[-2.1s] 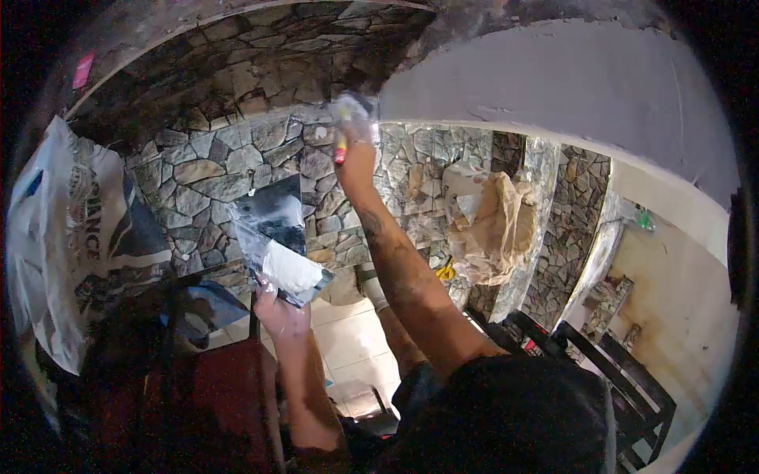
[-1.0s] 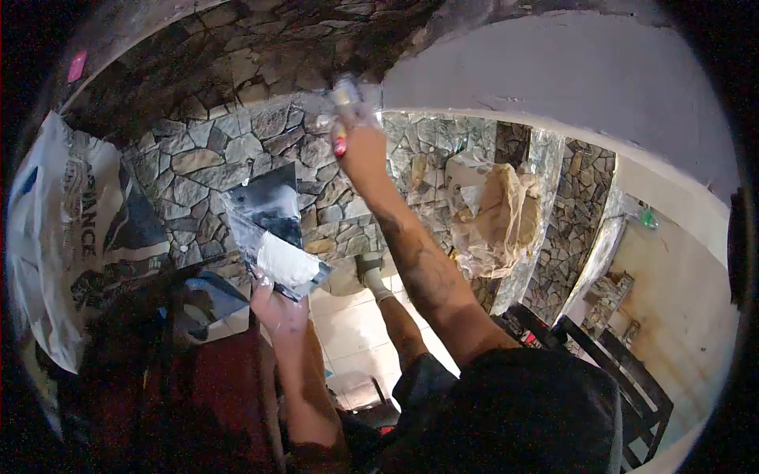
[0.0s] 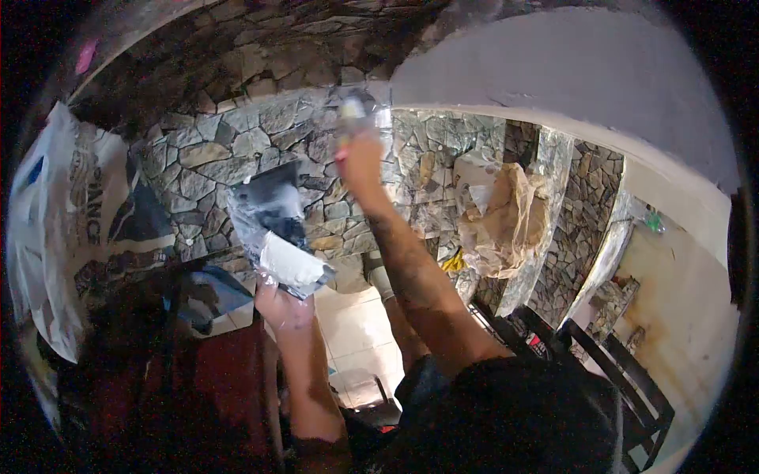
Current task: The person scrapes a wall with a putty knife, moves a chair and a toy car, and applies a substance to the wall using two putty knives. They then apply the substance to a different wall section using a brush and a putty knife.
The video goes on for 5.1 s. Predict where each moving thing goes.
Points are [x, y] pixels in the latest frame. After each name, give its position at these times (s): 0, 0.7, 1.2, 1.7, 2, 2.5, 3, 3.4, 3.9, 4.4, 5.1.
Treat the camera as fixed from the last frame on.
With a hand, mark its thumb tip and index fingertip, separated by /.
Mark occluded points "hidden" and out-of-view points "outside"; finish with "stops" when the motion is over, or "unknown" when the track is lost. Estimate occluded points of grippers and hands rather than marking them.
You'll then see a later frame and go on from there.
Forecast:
paintbrush with white handle and red-yellow tip: [350, 118] [351, 74] [262, 126] [231, 144] stops
wide steel putty knife with black grip: [288, 263] [274, 261] [277, 260] [304, 253] [443, 335] [564, 471] [594, 453] [536, 415] [476, 374] outside outside
wide steel putty knife with dark blue grip: [268, 199] [249, 204] [251, 203] [285, 195] [443, 260] [640, 349] [656, 441] [575, 418] [545, 425] outside outside
left hand: [272, 274]/[269, 247] [262, 274]/[258, 249] [263, 273]/[259, 251] [279, 270]/[273, 246] [403, 340]/[394, 310] outside/[561, 470] [612, 456]/[605, 450] [558, 401]/[552, 400] [457, 382]/[456, 377] outside outside
right hand: [337, 153]/[334, 142] [338, 93]/[333, 83] [286, 129]/[280, 119] [319, 199]/[307, 163] [480, 309]/[458, 257] [651, 353]/[651, 338] [653, 434]/[660, 441] [579, 416]/[579, 414] [546, 430]/[544, 419] outside outside

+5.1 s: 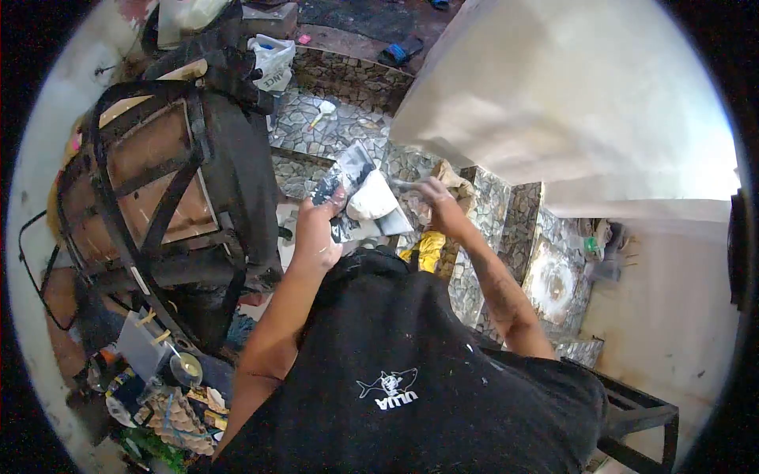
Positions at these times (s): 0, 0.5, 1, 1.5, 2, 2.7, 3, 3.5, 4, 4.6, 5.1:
wide steel putty knife with black grip: [358, 194] [354, 173] [355, 191] [337, 201] [334, 179] [333, 212] [340, 200] [377, 109] [358, 58] [321, 46] [330, 53]
wide steel putty knife with dark blue grip: [410, 186] [378, 204] [416, 206] [416, 209] [378, 247] [444, 201] [460, 195] [443, 144] [374, 107] [381, 97] [378, 86]
left hand: [339, 186]/[342, 182] [341, 176]/[348, 186] [336, 181]/[345, 180] [322, 194]/[328, 195] [317, 172]/[324, 179] [318, 203]/[326, 202] [326, 194]/[328, 190] [364, 106]/[363, 98] [348, 58]/[347, 56] [313, 42]/[316, 41] [323, 53]/[322, 51]
right hand: [423, 208]/[416, 184] [398, 228]/[375, 202] [419, 232]/[414, 193] [427, 231]/[408, 202] [396, 262]/[375, 236] [457, 206]/[450, 191] [473, 203]/[464, 184] [450, 150]/[445, 141] [376, 109]/[375, 107] [385, 95]/[384, 95] [383, 89]/[383, 87]

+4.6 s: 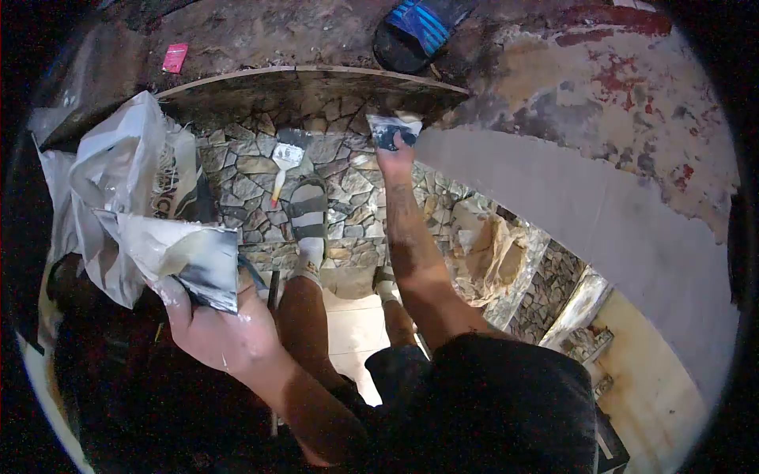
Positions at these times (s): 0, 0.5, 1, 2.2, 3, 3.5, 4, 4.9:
wide steel putty knife with black grip: [187, 261] [240, 311] [399, 404] [205, 224] [435, 408] [433, 447] [442, 393] [339, 139]
wide steel putty knife with dark blue grip: [394, 130] [411, 267] [489, 363] [338, 152] [501, 406] [521, 463] [489, 419] [405, 187]
left hand: [161, 296]/[161, 240] [223, 344]/[210, 305] [384, 409]/[378, 385] [190, 240]/[184, 222] [428, 415]/[425, 398] [418, 456]/[418, 444] [420, 406]/[416, 386] [328, 134]/[335, 127]
right hand: [401, 128]/[399, 121] [426, 278]/[423, 263] [495, 379]/[502, 351] [387, 180]/[353, 166] [485, 410]/[512, 410] [523, 461]/[526, 472] [497, 433]/[499, 401] [401, 201]/[407, 180]

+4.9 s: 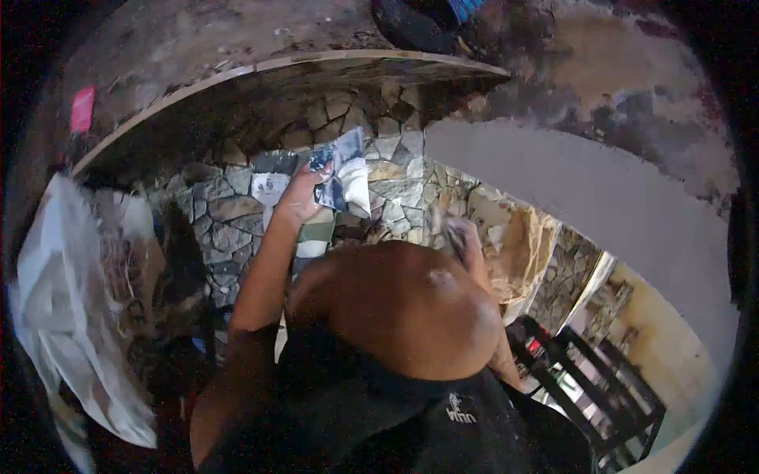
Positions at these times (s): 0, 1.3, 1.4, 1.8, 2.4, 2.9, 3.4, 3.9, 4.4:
wide steel putty knife with black grip: [342, 173] [387, 173] [394, 178] [387, 214] [418, 232] [405, 211] [403, 216] [377, 216] [379, 230]
wide steel putty knife with dark blue grip: [452, 231] [417, 236] [435, 246] [456, 251] [446, 241] [429, 227] [427, 233] [410, 213] [414, 232]
left hand: [325, 169]/[331, 157] [381, 166]/[384, 161] [392, 163]/[393, 159] [382, 207]/[386, 203] [398, 236]/[389, 235] [370, 248]/[364, 248] [357, 252]/[353, 252] [371, 214]/[369, 217] [376, 230]/[371, 226]
right hand: [449, 249]/[453, 221] [424, 256]/[414, 233] [444, 253]/[438, 235] [462, 263]/[466, 246] [441, 252]/[443, 246] [406, 348]/[407, 344] [390, 348]/[389, 339] [390, 289]/[388, 277] [465, 240]/[461, 217]

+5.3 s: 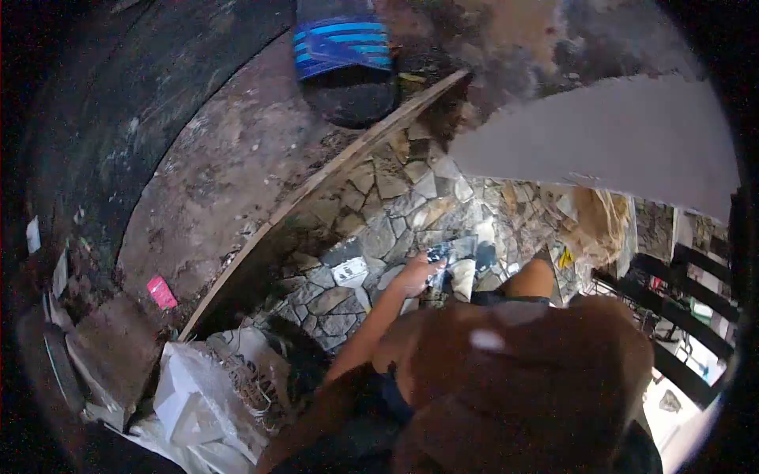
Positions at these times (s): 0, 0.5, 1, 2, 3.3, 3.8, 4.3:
wide steel putty knife with black grip: [452, 265] [443, 254] [433, 240] [421, 232] [425, 243] [425, 254] [429, 255]
wide steel putty knife with dark blue grip: [484, 244] [476, 229] [466, 212] [490, 235] [489, 216] [443, 180] [451, 171]
left hand: [447, 264]/[448, 259] [436, 256]/[439, 253] [419, 240]/[428, 230] [413, 230]/[414, 224] [412, 244]/[411, 231] [419, 254]/[419, 243] [424, 253]/[426, 243]
right hand: [452, 396]/[433, 384] [468, 314]/[460, 283] [458, 245]/[463, 225] [491, 252]/[494, 241] [492, 234]/[496, 207] [456, 206]/[454, 171] [457, 183]/[464, 156]

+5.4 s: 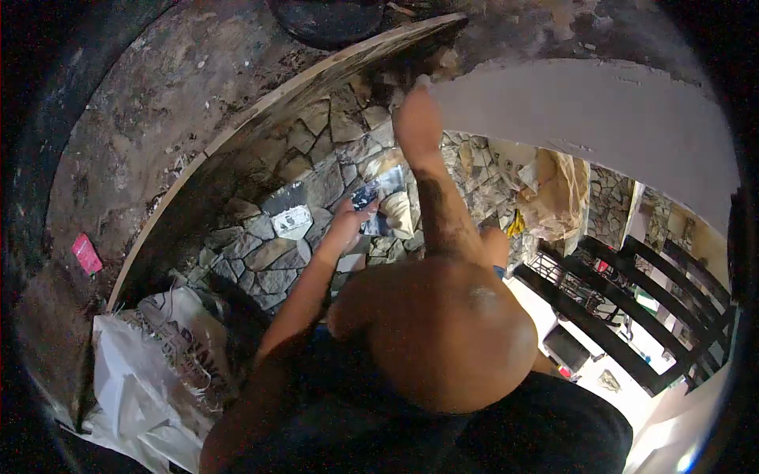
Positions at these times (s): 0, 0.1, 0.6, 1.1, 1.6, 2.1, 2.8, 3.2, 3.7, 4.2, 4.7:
wide steel putty knife with dark blue grip: [401, 97] [401, 95] [415, 82] [407, 66] [407, 71] [410, 66] [410, 65] [410, 71] [467, 68] [492, 71] [479, 67]
left hand: [373, 209]/[379, 197] [377, 210]/[383, 196] [378, 204]/[377, 199] [371, 212]/[375, 199] [379, 208]/[365, 191] [377, 205]/[362, 189] [378, 205]/[363, 187] [373, 210]/[372, 201] stops
right hand: [402, 107]/[416, 91] [401, 104]/[412, 88] [417, 103]/[430, 77] [400, 91]/[414, 80] [410, 70]/[423, 70] [411, 84]/[419, 82] [416, 76]/[422, 77] [416, 81]/[426, 81] [471, 74]/[492, 62] [499, 79]/[508, 55] [482, 72]/[492, 55]

